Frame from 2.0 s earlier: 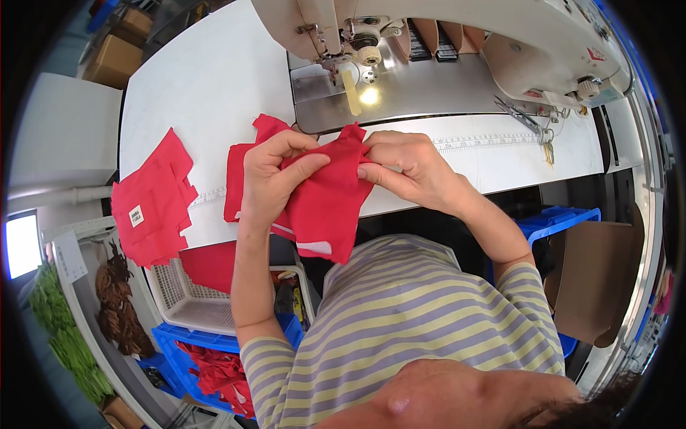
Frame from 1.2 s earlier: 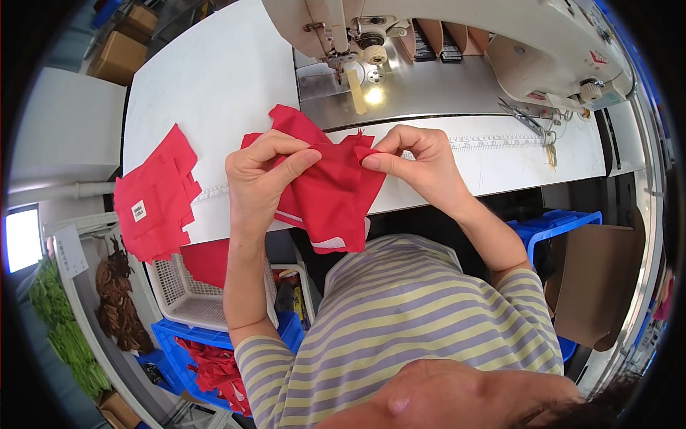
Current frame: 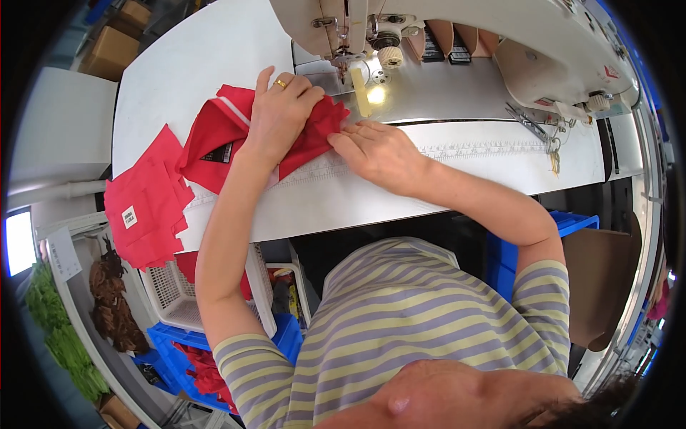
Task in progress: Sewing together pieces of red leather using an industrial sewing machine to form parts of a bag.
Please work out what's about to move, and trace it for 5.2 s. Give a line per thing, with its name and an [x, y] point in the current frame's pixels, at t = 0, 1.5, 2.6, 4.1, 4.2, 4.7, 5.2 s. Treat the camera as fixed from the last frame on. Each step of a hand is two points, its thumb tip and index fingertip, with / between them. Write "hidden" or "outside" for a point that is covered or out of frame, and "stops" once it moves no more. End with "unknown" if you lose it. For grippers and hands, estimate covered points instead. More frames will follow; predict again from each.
red sewn bag piece with white trim: [241, 131] [268, 89] [268, 94] [341, 176] [329, 157] [321, 161] [313, 170]
left hand: [310, 97]/[313, 92] [333, 105]/[341, 93] [216, 82]/[217, 84] [347, 157]/[326, 142] [328, 139]/[312, 134] [316, 140]/[311, 130] [297, 122]/[302, 113]
right hand: [347, 153]/[344, 142] [374, 116]/[361, 104] [401, 118]/[392, 107] [385, 131]/[376, 139] [396, 117]/[394, 116] [382, 133]/[376, 105] [356, 141]/[354, 122]

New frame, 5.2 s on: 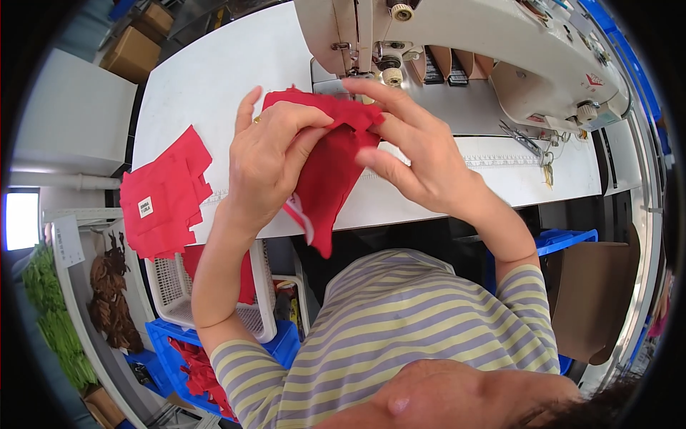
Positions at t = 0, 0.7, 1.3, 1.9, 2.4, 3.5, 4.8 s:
red sewn bag piece with white trim: [325, 166] [322, 181] [321, 184] [323, 184] [323, 179] [311, 141] [289, 115]
left hand: [314, 126]/[318, 119] [315, 148]/[311, 141] [309, 148]/[308, 144] [313, 146]/[313, 142] [310, 144]/[309, 139] [342, 101]/[340, 92] [341, 141]/[351, 125]
right hand: [361, 143]/[360, 128] [375, 155]/[370, 147] [372, 161]/[377, 161] [381, 161]/[377, 160] [378, 156]/[374, 157] [373, 157]/[362, 144] [380, 145]/[369, 134]

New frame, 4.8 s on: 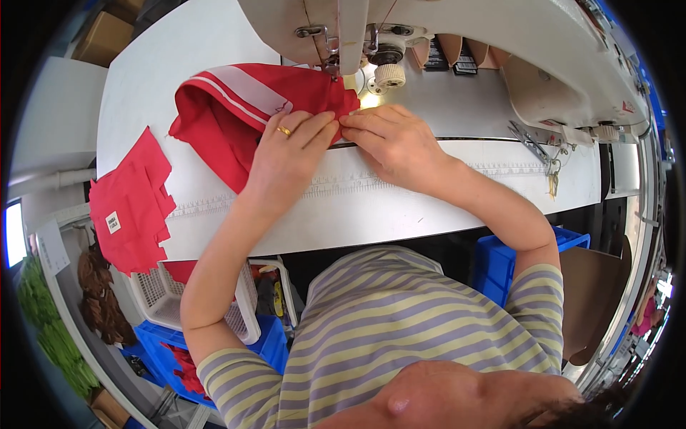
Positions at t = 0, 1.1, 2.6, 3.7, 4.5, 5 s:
red sewn bag piece with white trim: [252, 113] [256, 72] [238, 239] hidden hidden hidden
red panel with white logo patch: [125, 210] [125, 210] [125, 210] [125, 210] [245, 210] [251, 206]
left hand: [318, 141]/[329, 121] [225, 37]/[224, 26] [259, 265]/[252, 244] [222, 219]/[223, 212] [223, 240]/[222, 229] [193, 265]/[189, 262]
right hand: [365, 145]/[352, 133] [371, 130]/[357, 103] [351, 117]/[343, 109] [175, 181]/[172, 173] [324, 141]/[315, 132] [326, 134]/[319, 125]

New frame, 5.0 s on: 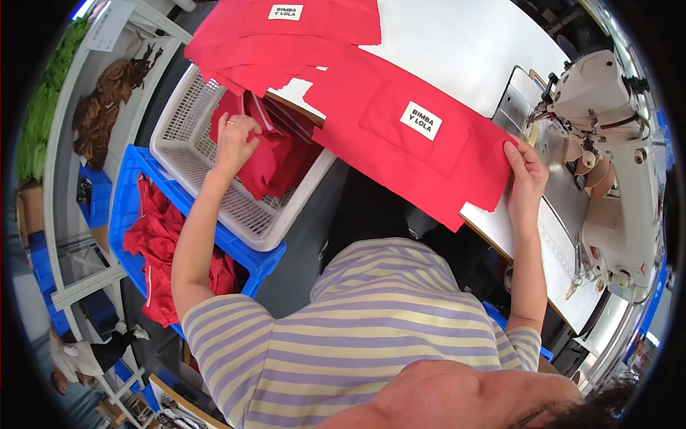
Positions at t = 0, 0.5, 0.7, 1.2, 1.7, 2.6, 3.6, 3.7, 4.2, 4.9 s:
red panel with white logo patch: [413, 134] [413, 135] [415, 139] [538, 250] [502, 215] [500, 236] [506, 238] [506, 238] [503, 235] [503, 233]
red panel with white stripe: [263, 150] [261, 140] [173, 163] [457, 369] [510, 278] [548, 240] stops
left hand: [255, 137]/[257, 130] [225, 121]/[230, 113] [163, 144]/[167, 126] [465, 200]/[475, 193] [473, 202]/[476, 194] [501, 217]/[509, 204] [503, 211]/[500, 201] [504, 211]/[502, 201] [502, 201]/[503, 194] [501, 194]/[504, 186]
right hand: [508, 143]/[503, 133] [512, 143]/[506, 138] [510, 148]/[505, 143] [545, 182]/[528, 174] [512, 194]/[502, 192] [514, 223]/[519, 220] [523, 218]/[518, 211] [524, 219]/[519, 212] [522, 213]/[518, 210] [522, 208]/[517, 206]

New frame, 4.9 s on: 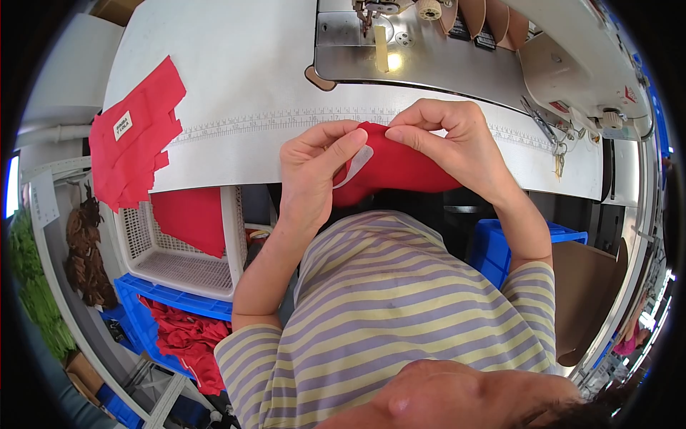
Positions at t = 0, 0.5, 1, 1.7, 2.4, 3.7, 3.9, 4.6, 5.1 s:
red panel with white logo patch: [399, 169] [399, 166] [322, 177] [282, 82] [296, 72] [302, 67] [302, 66] [288, 61] [283, 57]
red panel with white stripe: [390, 168] [390, 165] [317, 175] [280, 76] [292, 67] [298, 62] [298, 61] [283, 55] [279, 51]
left hand: [357, 135]/[359, 122] [354, 132]/[360, 122] [274, 137]/[279, 128] [361, 44]/[361, 42] [354, 31]/[350, 25] [354, 33]/[348, 20] [352, 35]/[347, 22] [349, 49]/[357, 37] [344, 37]/[351, 29]
right hand: [394, 132]/[393, 130] [394, 127]/[391, 127] [308, 143]/[302, 131] [384, 76]/[380, 65] [383, 64]/[382, 56] [379, 82]/[374, 69] [377, 80]/[370, 67] [378, 79]/[377, 69] [437, 73]/[433, 62]

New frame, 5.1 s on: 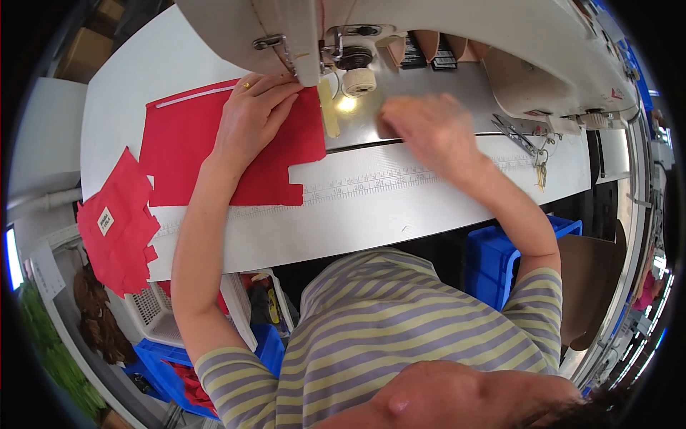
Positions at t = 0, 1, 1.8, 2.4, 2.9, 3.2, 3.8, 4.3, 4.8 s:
red panel with white logo patch: [230, 147] [233, 144] [233, 144] [233, 144] [233, 144] [233, 144] [233, 144] [226, 152] [255, 171]
red panel with white stripe: [225, 142] [232, 140] [232, 140] [232, 140] [232, 140] [232, 140] [232, 140] [224, 147] [180, 127]
black printed care label: hidden [385, 107] [388, 135] [347, 163] [341, 159] [339, 159] [252, 161] [313, 223] [288, 113]
left hand: [292, 96]/[298, 84] [389, 104]/[407, 108] [398, 120]/[416, 118] [337, 171]/[345, 171] [325, 163]/[328, 155] [328, 153]/[329, 150] [240, 164]/[243, 155] [292, 222]/[294, 214] [277, 107]/[280, 102]
right hand: [399, 117]/[392, 106] [417, 126]/[415, 112] [413, 162]/[416, 149] [379, 152]/[373, 148] [378, 153]/[375, 151] [377, 153]/[374, 150] [368, 155]/[365, 141] [322, 137]/[320, 131] [334, 160]/[321, 134]

